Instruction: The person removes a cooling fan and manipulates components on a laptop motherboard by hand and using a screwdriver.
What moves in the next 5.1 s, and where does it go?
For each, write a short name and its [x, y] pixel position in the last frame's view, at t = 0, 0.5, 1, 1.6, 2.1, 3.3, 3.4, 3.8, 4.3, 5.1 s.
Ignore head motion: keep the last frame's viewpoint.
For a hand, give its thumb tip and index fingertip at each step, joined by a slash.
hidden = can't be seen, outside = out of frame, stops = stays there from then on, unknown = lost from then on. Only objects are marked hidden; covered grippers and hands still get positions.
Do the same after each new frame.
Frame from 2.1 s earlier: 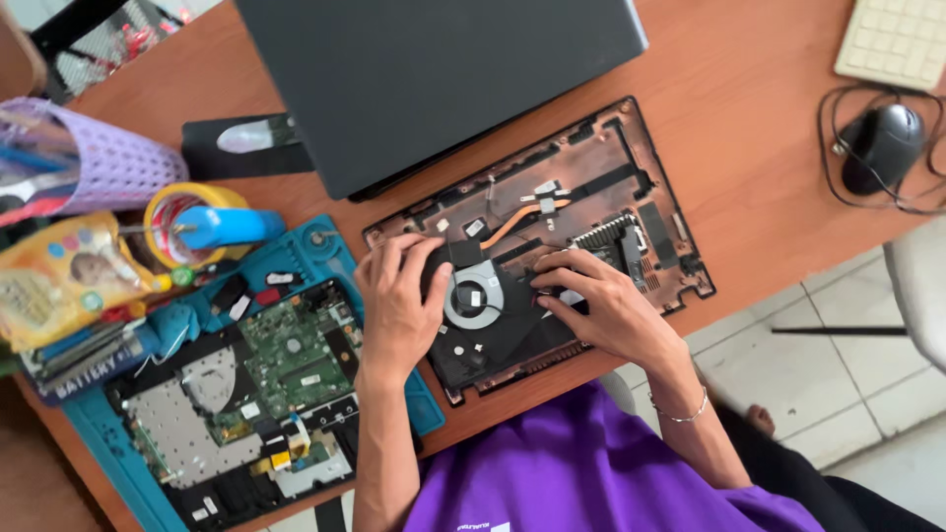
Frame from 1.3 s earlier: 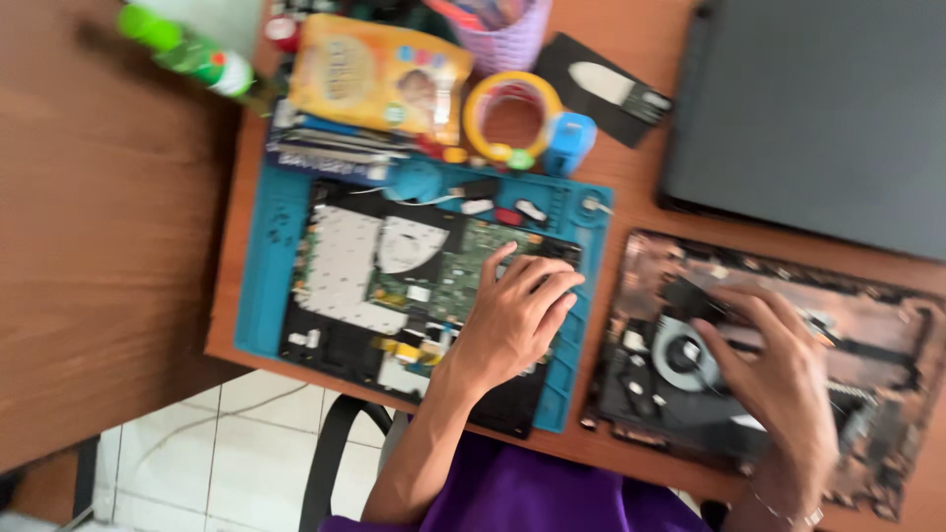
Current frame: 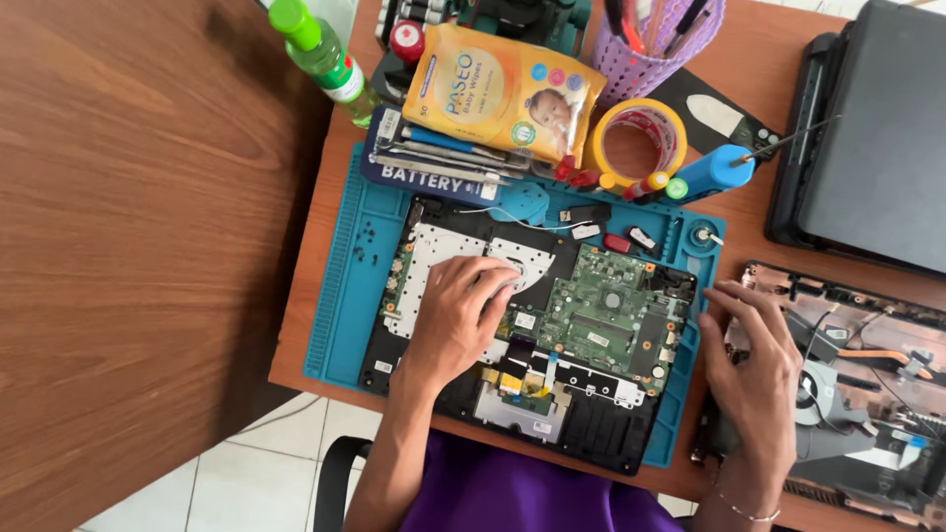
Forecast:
green-handled screwdriver: hidden hidden [801, 362] [801, 362] [868, 345] [661, 341] [639, 332] [507, 276] [484, 278] [479, 284]
left hand: [510, 292]/[515, 276] [451, 278]/[455, 266] [455, 275]/[457, 262] [493, 270]/[498, 258] [574, 272]/[582, 264] [602, 329]/[602, 310] [585, 322]/[583, 309] [462, 262]/[470, 270] [453, 259]/[463, 272] [451, 262]/[461, 277]
right hand: [700, 315]/[713, 288] [648, 312]/[670, 274] [646, 301]/[662, 271] [711, 316]/[720, 287] [823, 345]/[823, 324] [638, 310]/[653, 287] [646, 312]/[655, 280] [652, 362]/[696, 255] [678, 353]/[711, 273] [671, 352]/[735, 300]

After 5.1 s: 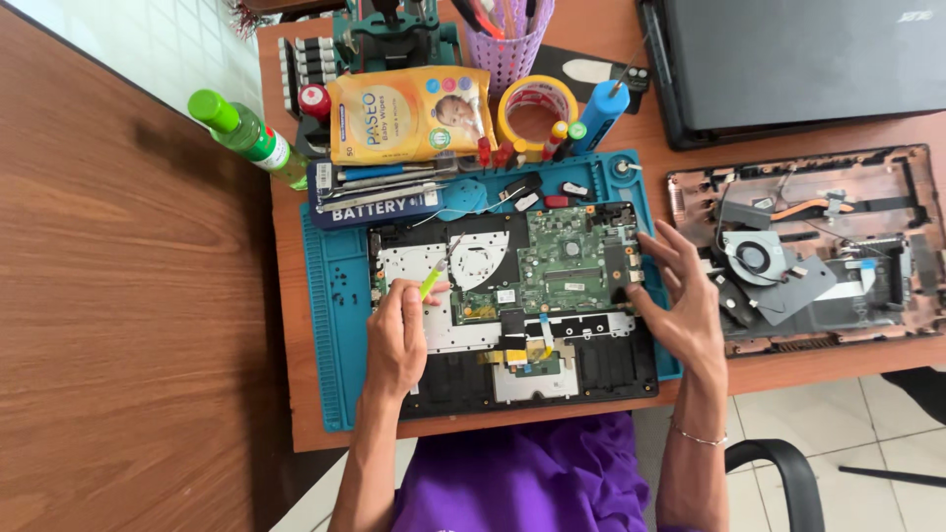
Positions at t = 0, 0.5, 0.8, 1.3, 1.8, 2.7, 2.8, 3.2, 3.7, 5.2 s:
green-handled screwdriver: [435, 276] [364, 316] [366, 318] [377, 308] [341, 311] [378, 242] [395, 230] [462, 197] [498, 188] [486, 173]
left hand: [412, 288]/[426, 300] [347, 331]/[363, 307] [348, 333]/[364, 305] [369, 330]/[379, 326] [344, 337]/[348, 339] [361, 259]/[356, 252] [379, 241]/[376, 232] [444, 209]/[442, 201] [478, 197]/[474, 190] [404, 333]/[398, 315]
right hand: [630, 288]/[659, 224] [623, 288]/[647, 222] [623, 286]/[647, 223] [631, 270]/[639, 216] [603, 267]/[612, 211] [610, 310]/[610, 215] [610, 312]/[609, 218] [611, 313]/[607, 219] [606, 311]/[607, 215] [606, 301]/[613, 233]

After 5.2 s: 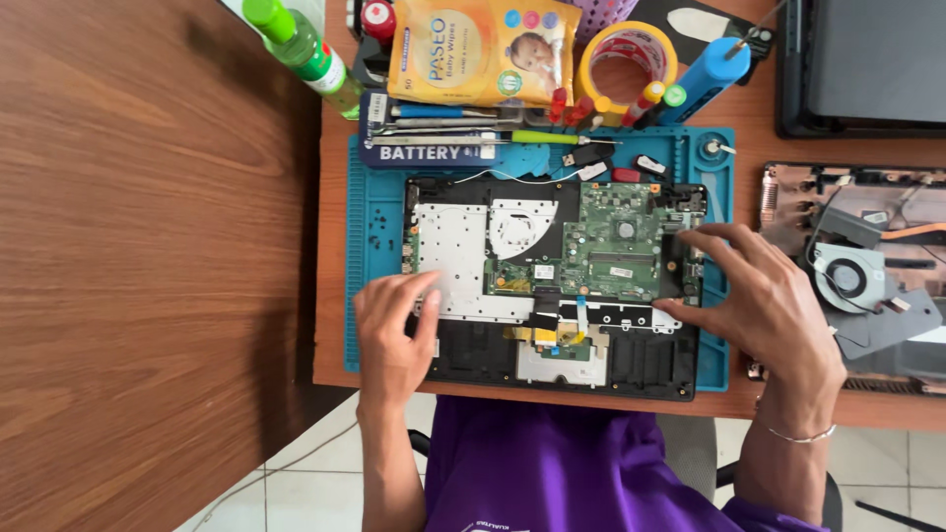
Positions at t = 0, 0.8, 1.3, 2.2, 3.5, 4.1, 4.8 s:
left hand: [438, 295]/[434, 275] [481, 293]/[470, 265] [465, 283]/[466, 257] [377, 264]/[373, 253] [453, 287]/[449, 273] [490, 290]/[487, 267] [500, 297]/[487, 266]
right hand: [659, 306]/[687, 234] [666, 301]/[696, 288] [666, 301]/[694, 280] [669, 302]/[691, 269] [799, 291]/[749, 264] [692, 315]/[709, 266] [671, 305]/[711, 250]

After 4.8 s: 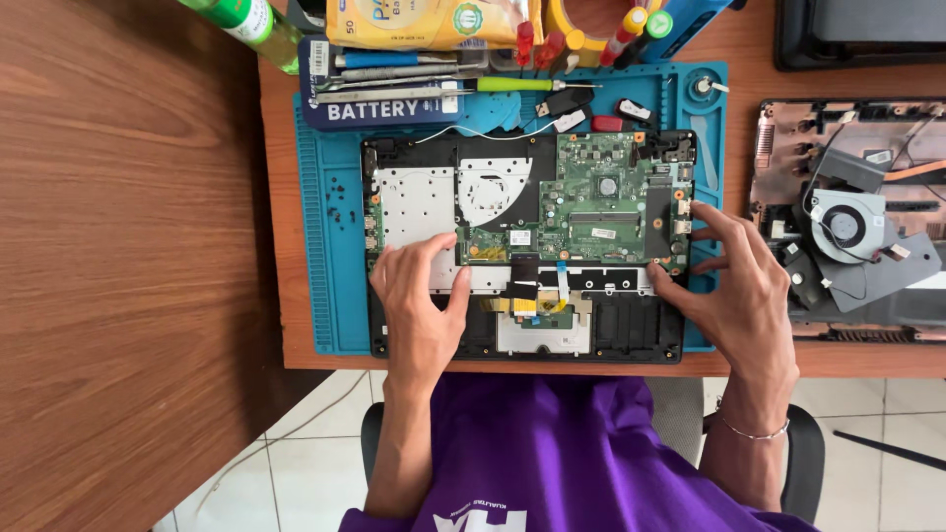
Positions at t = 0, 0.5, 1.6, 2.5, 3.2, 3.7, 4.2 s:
left hand: [468, 270]/[451, 237] [465, 264]/[456, 239] [475, 272]/[465, 224] stops
right hand: [653, 266]/[695, 204] [651, 265]/[689, 212] [631, 263]/[677, 204] [659, 268]/[706, 207] [698, 269]/[735, 200] [706, 275]/[739, 202] [709, 275]/[738, 209]

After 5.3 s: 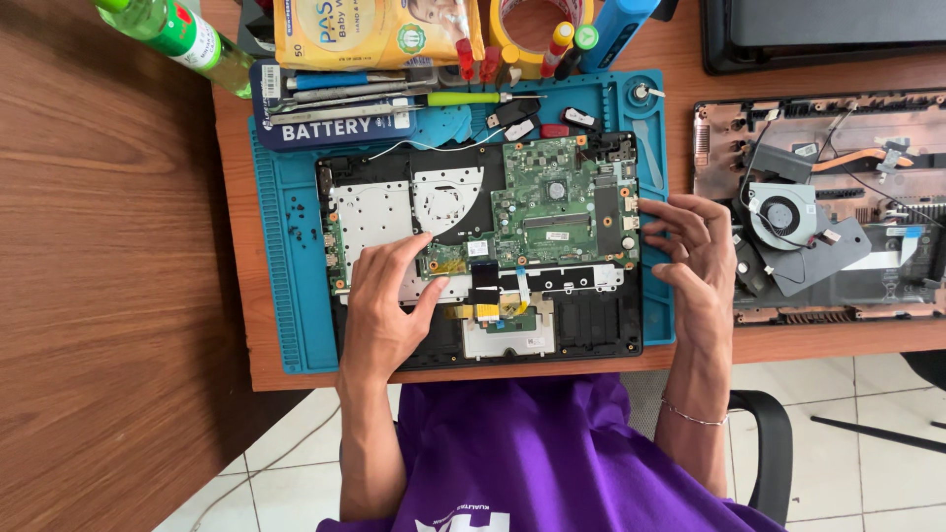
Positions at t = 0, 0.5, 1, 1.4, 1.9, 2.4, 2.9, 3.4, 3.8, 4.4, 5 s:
left hand: [444, 281]/[427, 235] [445, 284]/[427, 240] [447, 283]/[429, 238] [444, 280]/[429, 238] [446, 288]/[430, 255] [478, 304]/[469, 284] [486, 306]/[476, 277] [481, 312]/[480, 304] [472, 308]/[469, 291] [470, 305]/[469, 296] [466, 304]/[471, 303]
right hand: [658, 274]/[678, 202] [609, 262]/[616, 250] [612, 264]/[616, 252] [587, 278]/[595, 256] [529, 310]/[535, 279] [524, 320]/[518, 287] [527, 320]/[523, 293] [526, 323]/[511, 300] [522, 322]/[512, 311] [496, 279]/[498, 264] [492, 273]/[501, 267]

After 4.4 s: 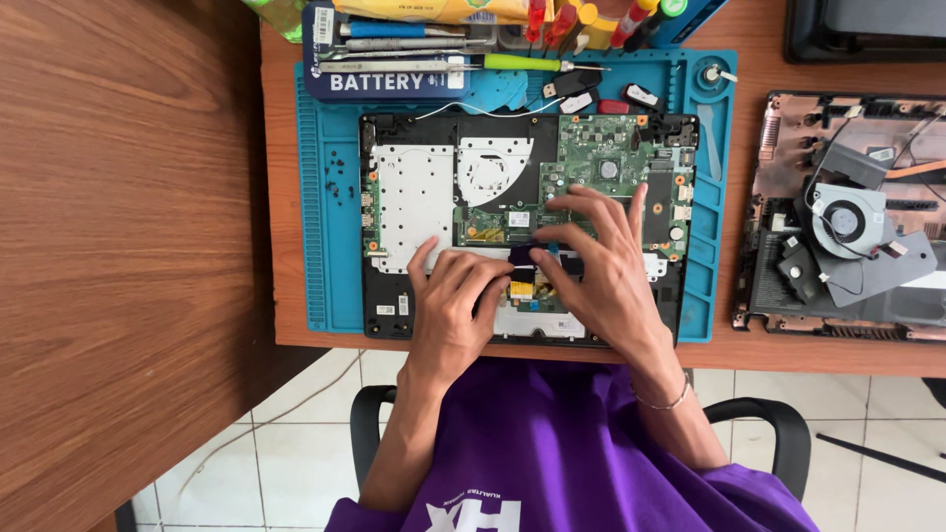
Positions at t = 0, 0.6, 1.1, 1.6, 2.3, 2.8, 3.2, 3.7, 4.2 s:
left hand: [506, 279]/[507, 270] [500, 279]/[506, 277] [496, 287]/[512, 283] [506, 301]/[519, 298] [502, 267]/[496, 257] [509, 259]/[500, 249] stops

